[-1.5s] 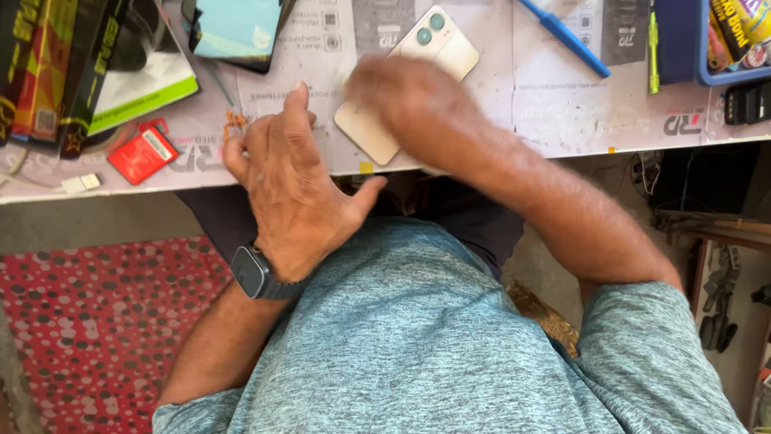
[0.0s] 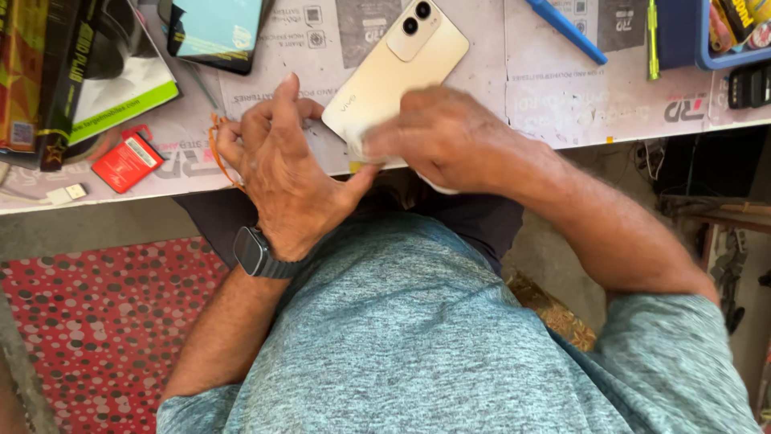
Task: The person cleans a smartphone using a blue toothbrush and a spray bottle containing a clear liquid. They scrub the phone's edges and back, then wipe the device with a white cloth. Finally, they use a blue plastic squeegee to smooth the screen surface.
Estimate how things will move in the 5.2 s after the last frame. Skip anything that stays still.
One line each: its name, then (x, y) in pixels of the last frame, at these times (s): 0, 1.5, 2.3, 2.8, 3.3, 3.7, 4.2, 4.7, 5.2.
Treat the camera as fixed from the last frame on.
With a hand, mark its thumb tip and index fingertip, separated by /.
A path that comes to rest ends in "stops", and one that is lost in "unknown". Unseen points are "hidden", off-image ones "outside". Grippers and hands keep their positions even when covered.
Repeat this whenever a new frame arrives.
cream-backed smartphone: (395, 75) (399, 81) (409, 69) (429, 67) (439, 58) (442, 54) (437, 51) (431, 60) (400, 82)
white cloth: (365, 145) (484, 141) (503, 113) (520, 106) (522, 85) (519, 85) (529, 81) (552, 39) (449, 77)
left hand: (370, 156)/(282, 82) (387, 156)/(329, 68) (365, 47)/(373, 39) (412, 93)/(384, 56) (433, 103)/(427, 10) (436, 100)/outside (426, 111)/outside (415, 112)/outside (377, 152)/(345, 62)
right hand: (384, 155)/(365, 156) (475, 45)/(458, 33) (521, 53)/(513, 29) (554, 35)/(545, 15) (531, 49)/(553, 1) (522, 50)/outside (535, 53)/outside (505, 65)/(560, 18) (479, 88)/(475, 46)

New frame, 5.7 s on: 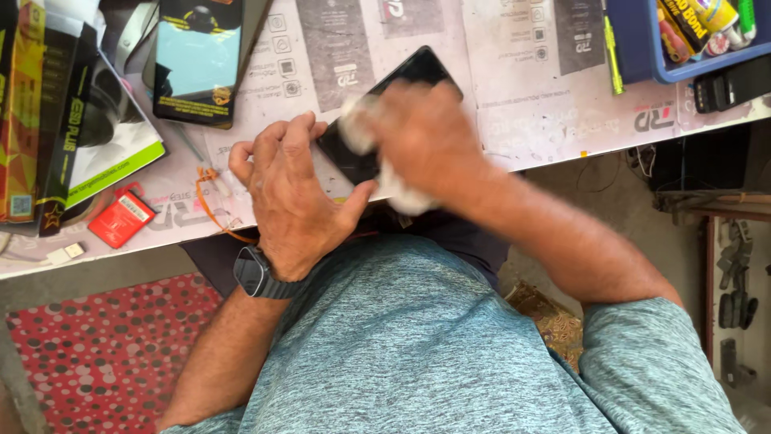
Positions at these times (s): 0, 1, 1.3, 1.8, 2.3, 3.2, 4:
cream-backed smartphone: (373, 121) (370, 119) (384, 112) (408, 88) (398, 93) (351, 50) (338, 110)
white cloth: (373, 145) (425, 114) (442, 150) (458, 153) (455, 146) (465, 83) (420, 188)
left hand: (369, 184)/(310, 113) (368, 179)/(290, 103) (370, 178)/(305, 103) (406, 130)/(366, 44) (402, 120)/(378, 78) outside (254, 64)/outside
right hand: (380, 137)/(368, 109) (414, 89)/(393, 61) (433, 115)/(417, 84) (468, 114)/(465, 75) (453, 101)/(475, 50) (450, 120)/(452, 65) (418, 181)/(425, 148)

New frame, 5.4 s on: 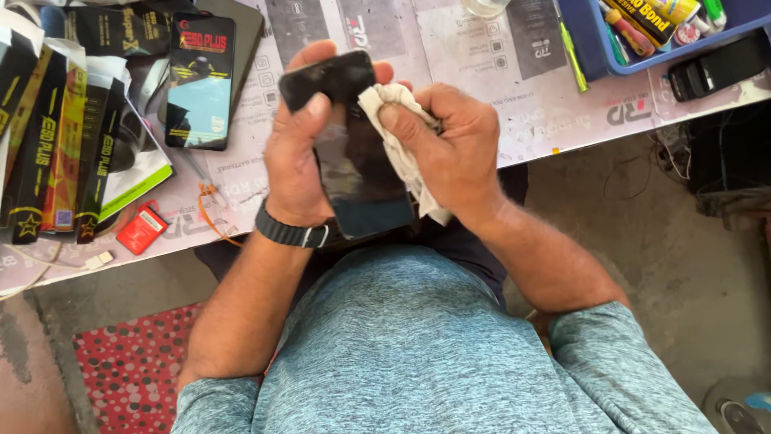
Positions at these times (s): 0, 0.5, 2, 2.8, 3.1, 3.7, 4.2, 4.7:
cream-backed smartphone: (353, 147) (316, 118) (345, 146) (326, 141) (322, 141) (327, 145) (332, 145) (277, 98)
white cloth: (401, 145) (396, 192) (388, 138) (374, 161) (377, 172) (374, 158) (385, 158) (384, 176)
left hand: (307, 102)/(318, 52) (283, 75)/(296, 20) (302, 104)/(324, 79) (281, 108)/(314, 84) (277, 111)/(312, 85) (271, 111)/(311, 86) (280, 115)/(313, 88) (208, 60)/(222, 34)
right hand: (387, 136)/(398, 141) (378, 142)/(393, 142) (375, 135)/(376, 132) (364, 137)/(368, 136) (368, 151)/(376, 152) (368, 150)/(378, 150) (367, 153)/(380, 160) (374, 149)/(365, 156)

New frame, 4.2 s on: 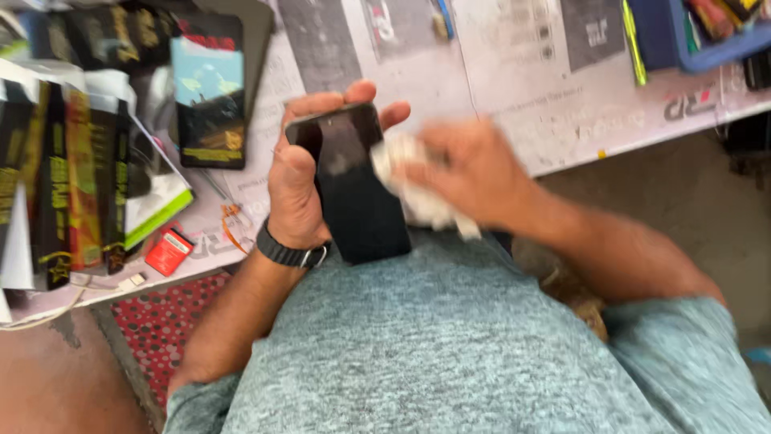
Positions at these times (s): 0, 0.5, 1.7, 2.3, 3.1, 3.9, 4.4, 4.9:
cream-backed smartphone: (353, 184) (287, 127) (376, 201) (381, 200) (375, 189) (352, 173) (345, 183) (330, 175)
white cloth: (412, 183) (409, 194) (431, 165) (398, 138) (414, 142) (437, 142) (403, 151) (379, 163)
left hand: (292, 161)/(328, 109) (201, 98)/(213, 51) (372, 238)/(413, 201) (373, 243)/(413, 197) (369, 240)/(409, 189) (357, 216)/(393, 159) (300, 162)/(339, 101) (252, 144)/(312, 114)
right hand: (391, 181)/(405, 182) (398, 165)/(387, 170) (426, 172)/(421, 154) (408, 161)/(414, 141) (407, 153)/(419, 137) (414, 134)/(405, 126) (380, 145)/(370, 140) (366, 159)/(358, 164)

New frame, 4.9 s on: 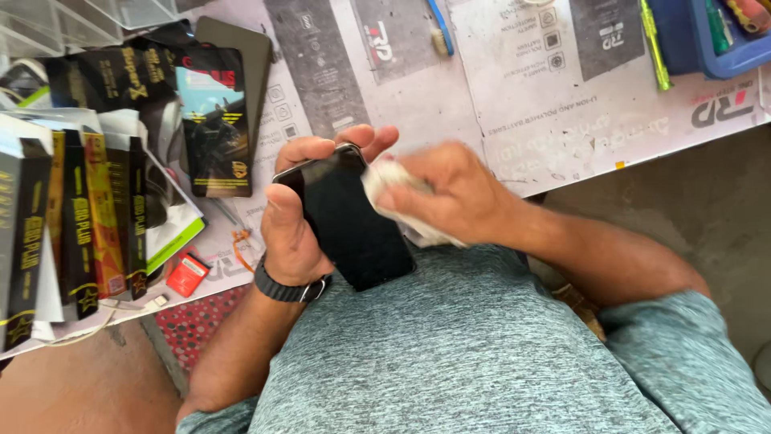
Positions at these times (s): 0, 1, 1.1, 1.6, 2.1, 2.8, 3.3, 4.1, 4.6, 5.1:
cream-backed smartphone: (348, 217) (377, 250) (366, 252) (312, 190) (309, 158) (287, 182) (323, 144) (290, 163) (320, 164) (344, 155)
white cloth: (398, 197) (420, 204) (428, 238) (441, 249) (435, 215) (516, 69) (593, 98) stops
left hand: (273, 193)/(330, 158) (308, 245)/(355, 192) (285, 248)/(335, 187) (175, 201)/(231, 131) (257, 258)/(163, 159) (289, 202)/(297, 153) (360, 187)/(291, 120) (326, 189)/(262, 139) (331, 175)/(284, 144) (351, 164)/(315, 152)
right hand: (384, 197)/(377, 200) (407, 212)/(408, 221) (411, 236)/(412, 244) (425, 221)/(406, 220) (419, 165)/(414, 163) (501, 92)/(544, 36) (649, 33)/(644, 17) outside unknown

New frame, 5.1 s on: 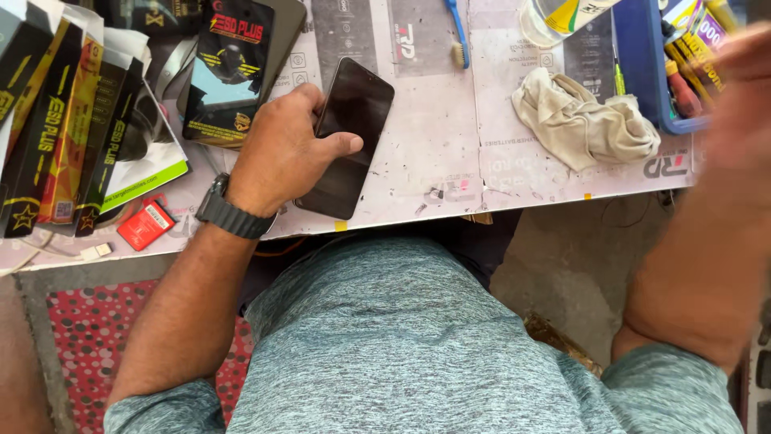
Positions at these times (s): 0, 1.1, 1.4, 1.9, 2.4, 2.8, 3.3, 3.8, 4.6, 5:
cream-backed smartphone: (345, 136) (353, 139) (353, 139) (353, 139) (357, 130) (344, 148) (345, 186) stops
blue-handled flat blade tool: hidden (470, 90) (466, 91) (466, 81) (465, 79) (480, 64) (479, 98) (462, 110) stops
ESD Plus screen protector: (229, 72) (204, 53) (212, 61) (236, 87) stops
left hand: (356, 142)/(320, 124) (259, 104)/(192, 62) (257, 119)/(204, 72) (326, 155)/(269, 91) (379, 147)/(323, 83) (366, 148)/(340, 109) (353, 171)/(378, 142) (353, 168)/(371, 142) stops
right hand: (678, 58)/(687, 25) (451, 100)/(453, 86) (449, 102)/(451, 87) (446, 90)/(446, 76) (444, 84)/(444, 77) (455, 77)/(457, 56) (446, 114)/(446, 92) (432, 123)/(433, 105) stops

